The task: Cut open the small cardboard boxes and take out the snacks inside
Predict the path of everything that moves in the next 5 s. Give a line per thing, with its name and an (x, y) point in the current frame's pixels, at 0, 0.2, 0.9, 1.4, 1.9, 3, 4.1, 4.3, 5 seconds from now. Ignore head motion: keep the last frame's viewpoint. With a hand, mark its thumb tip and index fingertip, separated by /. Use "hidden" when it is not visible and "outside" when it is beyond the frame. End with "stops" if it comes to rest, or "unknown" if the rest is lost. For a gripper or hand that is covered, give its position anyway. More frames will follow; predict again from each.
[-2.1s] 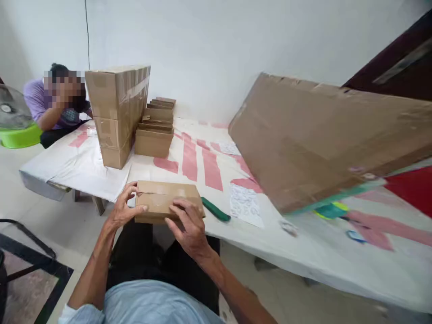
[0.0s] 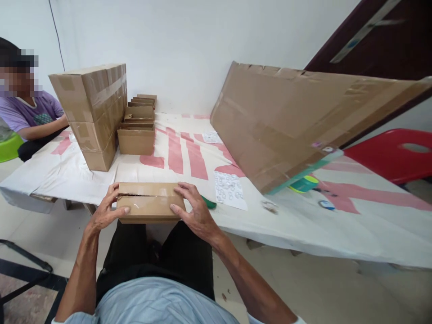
green utility knife: (208, 202) (208, 202) (208, 202) (208, 202) (194, 193) (193, 188) (183, 191) (174, 191) (189, 193)
left hand: (129, 208)/(131, 192) (131, 206)/(131, 193) (135, 206)/(135, 195) (138, 195)/(132, 188) (134, 200)/(130, 200) (131, 196)/(129, 200) (134, 193)/(133, 195) (135, 193)/(134, 194) (131, 215)/(128, 179)
right hand: (174, 204)/(172, 190) (171, 205)/(168, 194) (163, 207)/(173, 184) (160, 208)/(172, 184) (189, 193)/(191, 189) (187, 188)/(185, 189) (181, 193)/(182, 194) (170, 192)/(177, 194) (191, 185)/(189, 185)

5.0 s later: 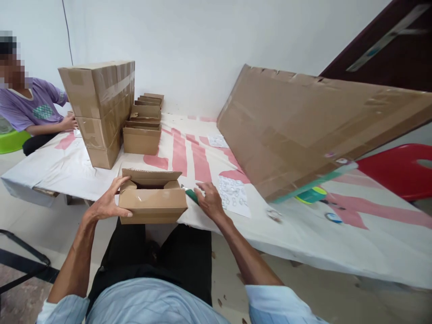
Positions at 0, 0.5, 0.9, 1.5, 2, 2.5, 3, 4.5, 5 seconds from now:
green utility knife: (192, 195) (196, 197) (199, 199) (205, 202) stops
left hand: (133, 214)/(131, 177) (134, 216)/(132, 185) (137, 211)/(134, 182) (137, 209)/(136, 182) (139, 209)/(135, 177) (146, 208)/(141, 180) (147, 210)/(141, 194) (142, 189)/(138, 196) (137, 185)/(138, 179)
right hand: (195, 188)/(193, 187) (168, 180)/(164, 177) (166, 179)/(167, 185) (169, 176)/(174, 183) (168, 173)/(172, 179) (152, 192)/(148, 194) (151, 188)/(149, 194) (155, 188)/(151, 195) (164, 201)/(165, 194)

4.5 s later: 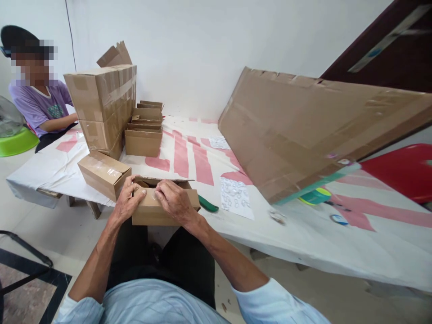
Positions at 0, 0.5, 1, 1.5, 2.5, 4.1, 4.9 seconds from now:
small cardboard box: (163, 202) (162, 199) (165, 206) (168, 204) (168, 201) (168, 197) (176, 194)
purple snack packet: hidden hidden (165, 203) (166, 204) (180, 176) (157, 138) (144, 147)
left hand: (145, 191)/(141, 197) (139, 186)/(141, 180) (150, 220)/(144, 177) (150, 217)/(144, 177) (153, 207)/(146, 173) (157, 142)/(150, 126) (139, 151)/(136, 139)
right hand: (158, 189)/(154, 196) (166, 202)/(167, 196) (165, 213)/(166, 217) (182, 205)/(176, 199) (191, 162)/(191, 168) (169, 134)/(165, 131) (192, 177)/(186, 173)

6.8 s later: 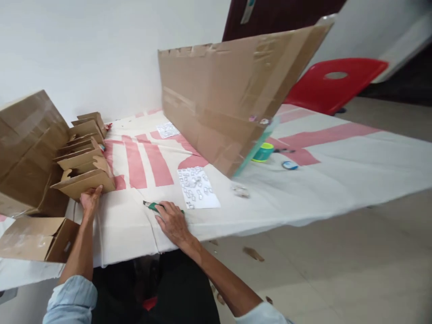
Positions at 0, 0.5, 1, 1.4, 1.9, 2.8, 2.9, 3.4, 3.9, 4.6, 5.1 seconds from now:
small cardboard box: (84, 177) (89, 164) (89, 170) (89, 175) stops
small cardboard box: (38, 240) (38, 240) (38, 240) (38, 240) (43, 241) (93, 233) (95, 233) (112, 240) (124, 237) (118, 245) (109, 259)
left hand: (101, 186)/(101, 194) (104, 171)/(103, 177) unknown
right hand: (159, 215)/(154, 208) (159, 213)/(155, 207) (160, 214)/(155, 208) (162, 219)/(157, 214) (160, 214)/(154, 209) (161, 218)/(154, 213) (161, 219)/(155, 213) (132, 235)/(132, 216) (156, 219)/(151, 215) (149, 228)/(147, 220) (133, 254)/(133, 230)

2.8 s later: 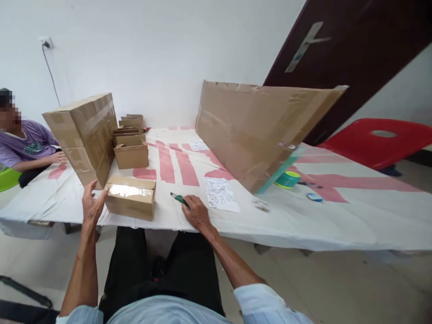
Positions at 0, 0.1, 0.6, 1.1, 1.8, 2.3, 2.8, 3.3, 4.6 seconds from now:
green utility knife: (182, 200) (182, 200) (182, 200) (182, 200) (182, 200) (182, 200) (182, 200) (186, 205) (184, 211)
small cardboard box: (131, 197) (131, 198) (147, 205) (158, 204) (155, 207) (146, 213) (141, 214) (142, 222) (140, 223)
left hand: (109, 188)/(102, 181) (109, 190)/(105, 184) (127, 215)/(120, 195) (143, 229)/(131, 196) (137, 232)/(127, 202) (124, 233)/(117, 215) (118, 227)/(119, 213) (117, 234)/(118, 221) (120, 232)/(122, 215)
right hand: (186, 205)/(180, 199) (186, 205)/(181, 200) (169, 200)/(167, 191) (186, 198)/(180, 197) (181, 202)/(176, 199) (169, 211)/(167, 200) (169, 216)/(166, 202) (186, 208)/(183, 205) (153, 215)/(146, 211)

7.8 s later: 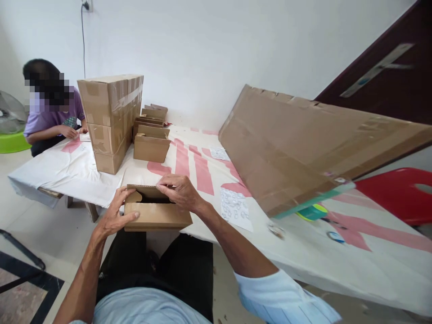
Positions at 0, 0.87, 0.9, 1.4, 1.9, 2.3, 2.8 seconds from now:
left hand: (137, 212)/(137, 191) (139, 211)/(141, 190) (139, 211)/(141, 190) (147, 221)/(145, 185) (143, 209)/(153, 189) (143, 208)/(153, 190) (142, 208)/(153, 194)
right hand: (158, 185)/(158, 193) (159, 184)/(161, 189) (159, 184)/(161, 189) (160, 181)/(163, 186) (161, 182)/(164, 186) (158, 178)/(164, 181) (157, 177)/(162, 180)

